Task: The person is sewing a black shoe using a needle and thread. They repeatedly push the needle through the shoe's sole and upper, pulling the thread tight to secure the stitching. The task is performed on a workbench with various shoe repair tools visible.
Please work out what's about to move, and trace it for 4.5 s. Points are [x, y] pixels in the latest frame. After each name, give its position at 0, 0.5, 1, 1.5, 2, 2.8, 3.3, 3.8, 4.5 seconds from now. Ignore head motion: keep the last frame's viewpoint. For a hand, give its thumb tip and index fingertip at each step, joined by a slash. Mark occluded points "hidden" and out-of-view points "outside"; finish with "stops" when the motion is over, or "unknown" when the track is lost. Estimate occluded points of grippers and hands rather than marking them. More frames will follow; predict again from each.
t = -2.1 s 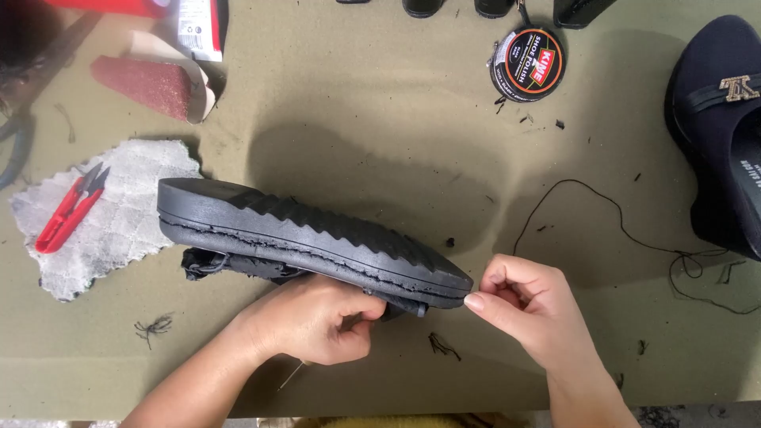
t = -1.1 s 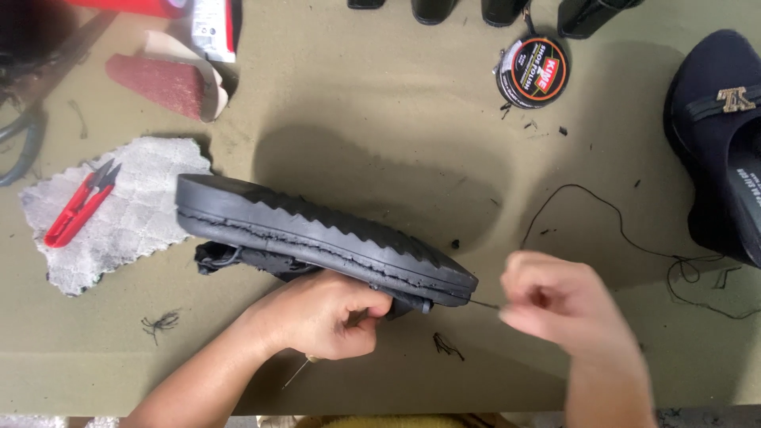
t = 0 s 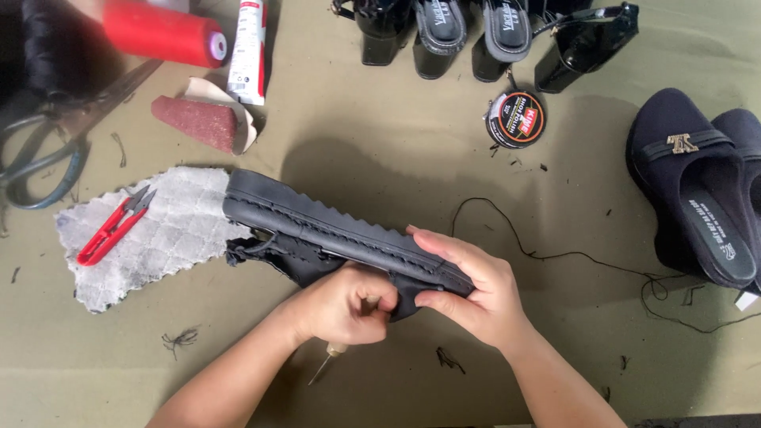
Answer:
worn black sandal: [345, 241] [368, 219] [363, 225] [375, 230] [368, 219] [360, 219] stops
wooden-handled sewing awl: [335, 350] [281, 294] [323, 278] [358, 265] [354, 294] [375, 299] [377, 289] [371, 296] [368, 300]
long black thread: [559, 254] [559, 254] [559, 254] [559, 254] [559, 254] [559, 254] [559, 254] [559, 254] [607, 264]
left hand: [380, 321]/[378, 321] [284, 207]/[287, 198] [382, 283]/[359, 302] [404, 197]/[392, 186] [342, 305]/[308, 270] [362, 316]/[369, 293] [364, 308]/[373, 282] [364, 318]/[365, 286] [359, 320]/[358, 287]
right hand: [415, 297]/[421, 235] [470, 215]/[439, 199] [442, 262]/[446, 207] [450, 236]/[466, 192] [462, 245]/[461, 258] [423, 300]/[434, 220] [421, 305]/[433, 225] [441, 273]/[438, 233] [492, 236]/[487, 199]

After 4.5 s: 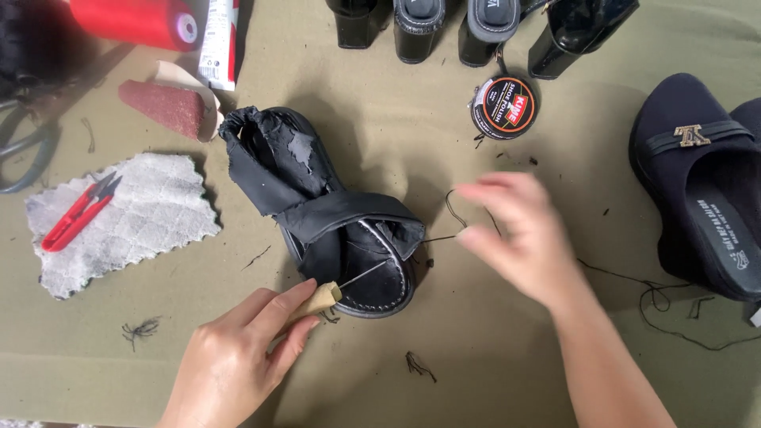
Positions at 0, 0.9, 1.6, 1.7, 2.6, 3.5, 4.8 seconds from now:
wooden-handled sewing awl: [321, 298] [314, 305] [325, 298] [324, 298] [331, 294] [357, 286] [372, 275]
long black thread: [594, 269] [522, 242] [550, 238] stops
left hand: [310, 319]/[310, 284] [305, 325]/[304, 291] [309, 324]/[311, 291] [311, 324]/[309, 288] [314, 315]/[317, 284] [286, 315]/[341, 277] [348, 276]/[362, 277]
right hand: [466, 234]/[462, 193] [550, 268]/[546, 252] [385, 307]/[418, 249] [400, 303]/[417, 265] [395, 314]/[417, 272] [396, 307]/[417, 276] [397, 300]/[415, 276]

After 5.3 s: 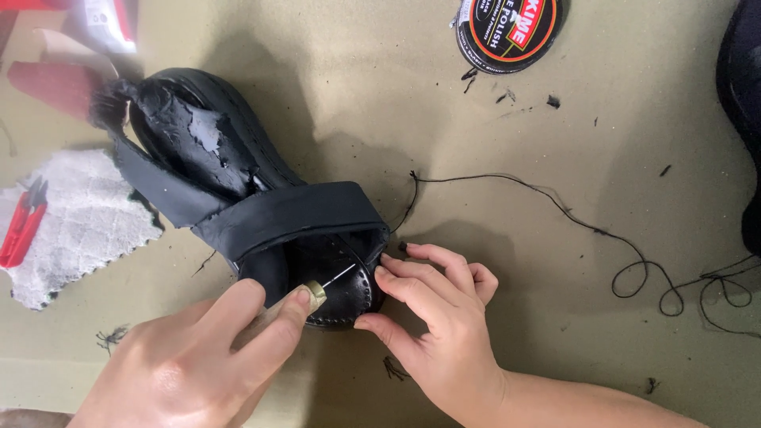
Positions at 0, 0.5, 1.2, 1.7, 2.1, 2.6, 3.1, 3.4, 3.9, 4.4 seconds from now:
worn black sandal: [259, 204] [247, 207] [242, 247] [255, 241] [257, 229] [256, 229] [255, 219] [220, 191] [192, 220] [177, 230]
wooden-handled sewing awl: [306, 298] [270, 317] [262, 360] [268, 348] [275, 339] [289, 331] [285, 312] [248, 290] [239, 303] [232, 309]
long black thread: [561, 209] [561, 209] [561, 209] [561, 209] [561, 209] [561, 209] [561, 209] [561, 209] [480, 207] [492, 125]
left hand: [269, 307]/[291, 296] [261, 354]/[265, 289] [260, 381]/[260, 351] [271, 380]/[275, 340] [277, 368]/[275, 329] [279, 360]/[285, 326] [273, 338]/[291, 293] [237, 325]/[255, 260] [232, 334]/[251, 277] [224, 344]/[248, 282]
right hand: [356, 315]/[377, 282] [345, 323]/[385, 272] [321, 361]/[348, 334] [338, 339]/[349, 289] [343, 336]/[350, 284] [346, 332]/[356, 293] [333, 337]/[346, 289] [475, 302]/[452, 256] [483, 240]/[487, 255] outside/[677, 67]

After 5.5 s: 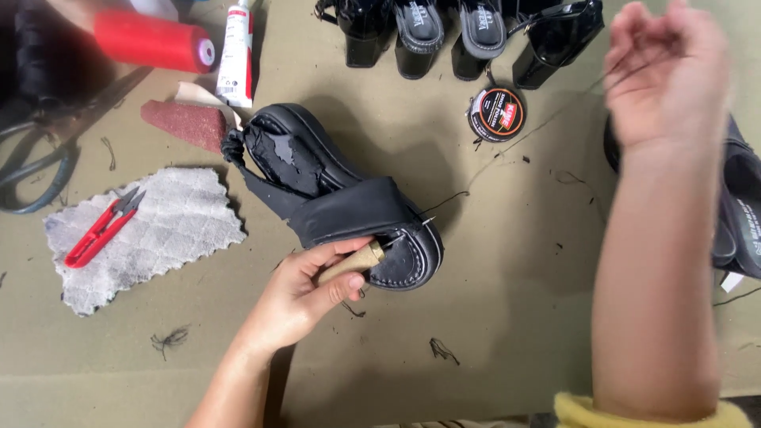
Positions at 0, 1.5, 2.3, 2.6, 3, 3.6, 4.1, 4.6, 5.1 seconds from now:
worn black sandal: [335, 200] [340, 190] [336, 190] [336, 191] [338, 187] [342, 182] [336, 185] [337, 187] [338, 192]
wooden-handled sewing awl: [360, 259] [364, 254] [362, 253] [361, 256] [368, 255] [375, 244] [378, 248] [379, 252] [370, 262]
long black thread: [523, 137] [590, 215] [591, 221] [590, 221] [597, 225] [591, 222] stops
left hand: [361, 282]/[368, 243] [364, 274]/[372, 240] [363, 274]/[371, 239] [357, 269]/[372, 243] [355, 253]/[364, 278] [361, 241]/[364, 266] [376, 262]/[385, 240] [374, 288]/[367, 240] [369, 297]/[361, 246]
right hand: [663, 17]/[656, 31] [442, 217]/[448, 218] [451, 220]/[453, 207] [450, 222]/[452, 203] [456, 201]/[444, 199] [418, 217]/[437, 196] [421, 218]/[436, 204] [424, 216]/[437, 202] [418, 222]/[435, 203]

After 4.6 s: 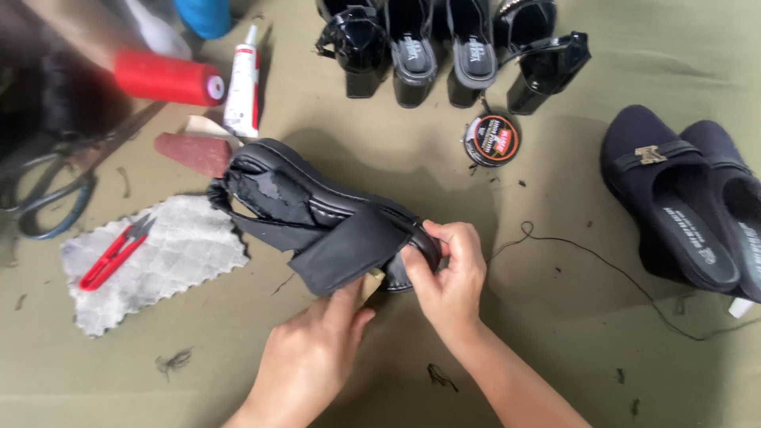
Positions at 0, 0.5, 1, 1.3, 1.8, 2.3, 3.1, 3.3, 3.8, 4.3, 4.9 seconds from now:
worn black sandal: [329, 220] [330, 224] [336, 222] [345, 222] [336, 228] [341, 222] [336, 220] stops
wooden-handled sewing awl: [370, 283] [361, 293] [362, 298] [347, 311] [347, 327] [350, 325] [345, 313] [346, 312] [351, 319] [350, 313] [350, 308]
long black thread: [589, 250] [589, 250] [589, 250] [589, 250] [589, 250] [589, 250] [565, 242] stops
left hand: [365, 319]/[358, 271] [359, 328]/[352, 278] [361, 326]/[363, 280] [345, 348]/[337, 293] [349, 360]/[336, 306] [354, 353]/[340, 311] [348, 336]/[338, 300] [349, 333]/[340, 300] [354, 342]/[345, 305] [353, 336]/[342, 298] [355, 330]/[344, 301]
right hand: [413, 248]/[427, 235] [408, 254]/[426, 234] [414, 255]/[433, 240] [423, 250]/[440, 238] [401, 282]/[388, 217] [393, 241]/[397, 208] [384, 262]/[390, 256] [385, 259]/[389, 256] [399, 245]/[397, 250] [404, 241]/[391, 248] [401, 248]/[404, 249]

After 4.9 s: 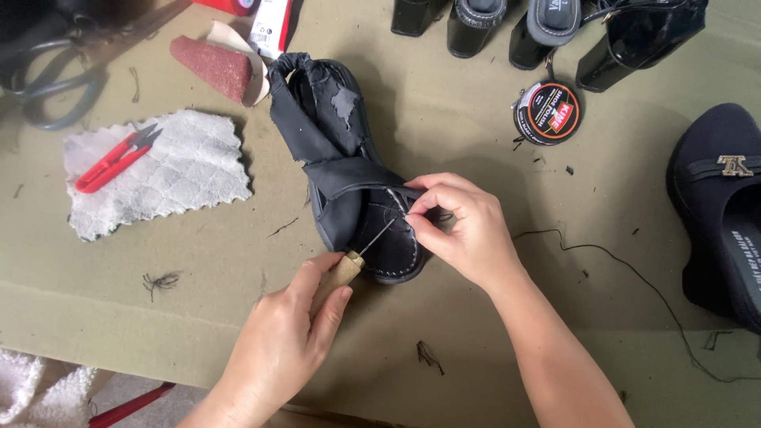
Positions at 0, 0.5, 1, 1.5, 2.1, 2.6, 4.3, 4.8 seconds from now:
worn black sandal: [345, 170] [346, 172] [348, 177] [356, 176] [380, 164] [356, 161] [354, 162] [343, 162]
wooden-handled sewing awl: [344, 271] [344, 270] [350, 276] [377, 224] [413, 154] [383, 155] [390, 162] [384, 162]
long black thread: [601, 248] [602, 249] [601, 254] [611, 254] [605, 246] [597, 244] [552, 288] [577, 303]
left hand: [344, 295]/[338, 262] [342, 292]/[340, 266] [347, 298]/[353, 269] [95, 289]/[100, 301] [389, 168]/[397, 158] [381, 164]/[388, 139] [377, 169]/[377, 166] [368, 169]/[372, 161]
right hand: [413, 218]/[415, 220] [415, 216]/[415, 220] [414, 220]/[415, 221] [416, 218]/[418, 219] [452, 238]/[454, 225] [458, 222]/[475, 244] [590, 297]/[588, 301] unknown

